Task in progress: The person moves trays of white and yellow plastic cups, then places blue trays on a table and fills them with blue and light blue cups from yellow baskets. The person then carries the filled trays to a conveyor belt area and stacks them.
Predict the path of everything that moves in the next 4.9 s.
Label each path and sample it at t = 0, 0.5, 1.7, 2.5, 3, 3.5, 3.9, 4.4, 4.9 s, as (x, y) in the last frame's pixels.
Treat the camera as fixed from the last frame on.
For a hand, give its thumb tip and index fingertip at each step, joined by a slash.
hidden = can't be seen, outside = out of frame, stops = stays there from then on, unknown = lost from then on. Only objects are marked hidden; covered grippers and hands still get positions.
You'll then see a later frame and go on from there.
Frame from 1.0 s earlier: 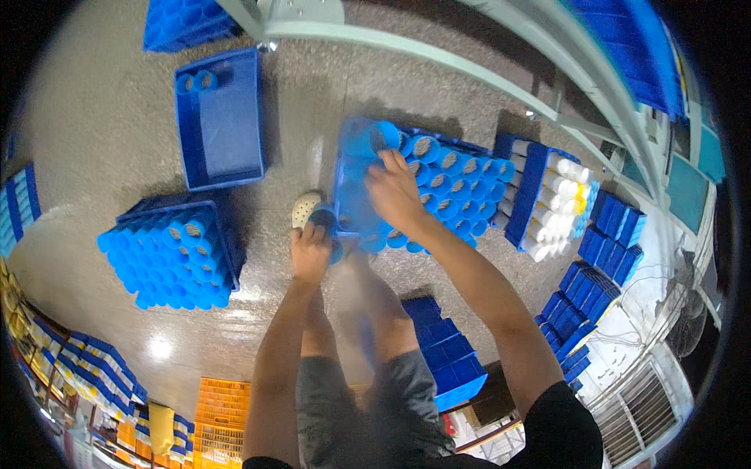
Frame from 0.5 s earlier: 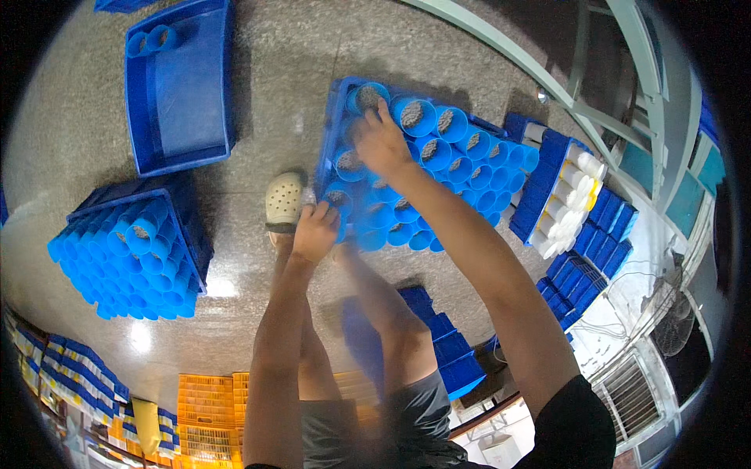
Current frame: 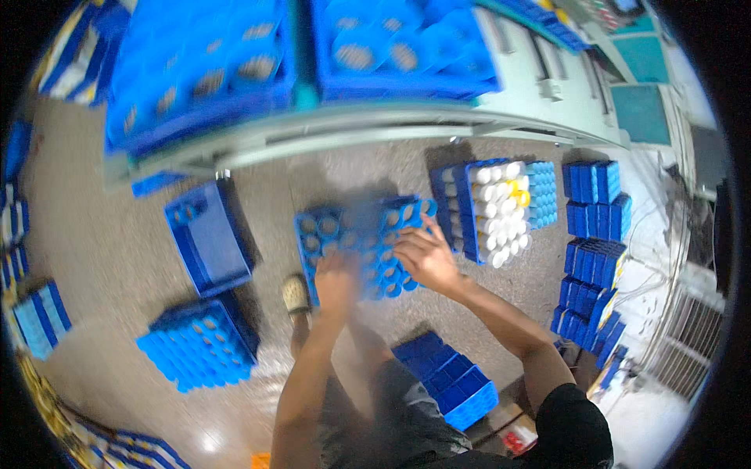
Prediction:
bunch of three blue cups: hidden outside (477, 260) (315, 239) (316, 239) (316, 239) (316, 239) hidden hidden
pair of blue cups: hidden (451, 10) (314, 360) (313, 300) (319, 294) (319, 294) hidden hidden hidden
pair of blue cups: (232, 73) (232, 73) (232, 73) (232, 73) (232, 73) (232, 73) (232, 73) (232, 73) (239, 88)
left hand: (357, 263)/(357, 256) (465, 28)/(462, 28) (318, 355)/(317, 353) (324, 313)/(323, 309) (333, 325)/(331, 323) (337, 393)/(328, 378) (344, 368)/(331, 359) (233, 298)/(227, 288) (166, 117)/(152, 136)
right hand: (403, 254)/(399, 249) (493, 0)/outside (515, 275)/(517, 262) (327, 249)/(328, 246) (332, 277)/(331, 267) (368, 389)/(368, 372) (377, 384)/(376, 367) (379, 303)/(381, 289) (222, 141)/(242, 116)

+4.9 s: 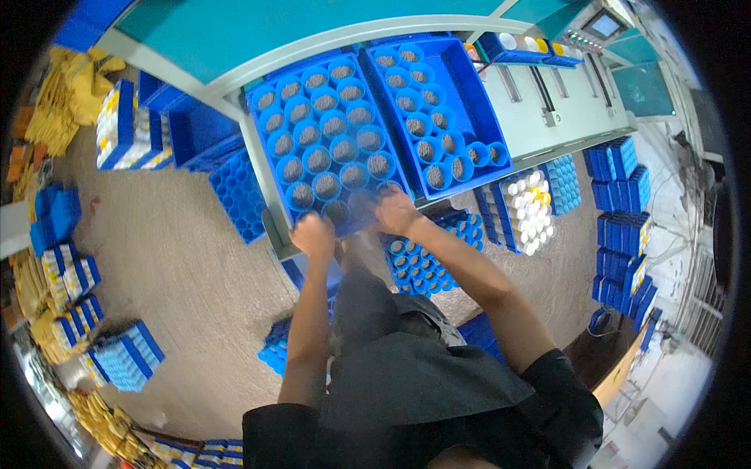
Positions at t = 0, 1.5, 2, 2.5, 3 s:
pair of blue cups: (320, 218) (331, 61) stops
pair of blue cups: (375, 199) (363, 113) (382, 122) (382, 122) hidden
pair of blue cups: (448, 172) (448, 172) (454, 171) (458, 178) (289, 108)
pair of blue cups: (487, 154) (487, 154) (484, 157) (510, 160) (361, 151)
left hand: (325, 214)/(316, 226) (338, 71)/(333, 69) (455, 171)/(440, 180) (453, 176)/(443, 182) (294, 113)/(285, 117)
right hand: (370, 227)/(375, 209) (360, 129)/(373, 131) (487, 170)/(478, 161) (510, 173)/(507, 170) (359, 174)/(366, 171)

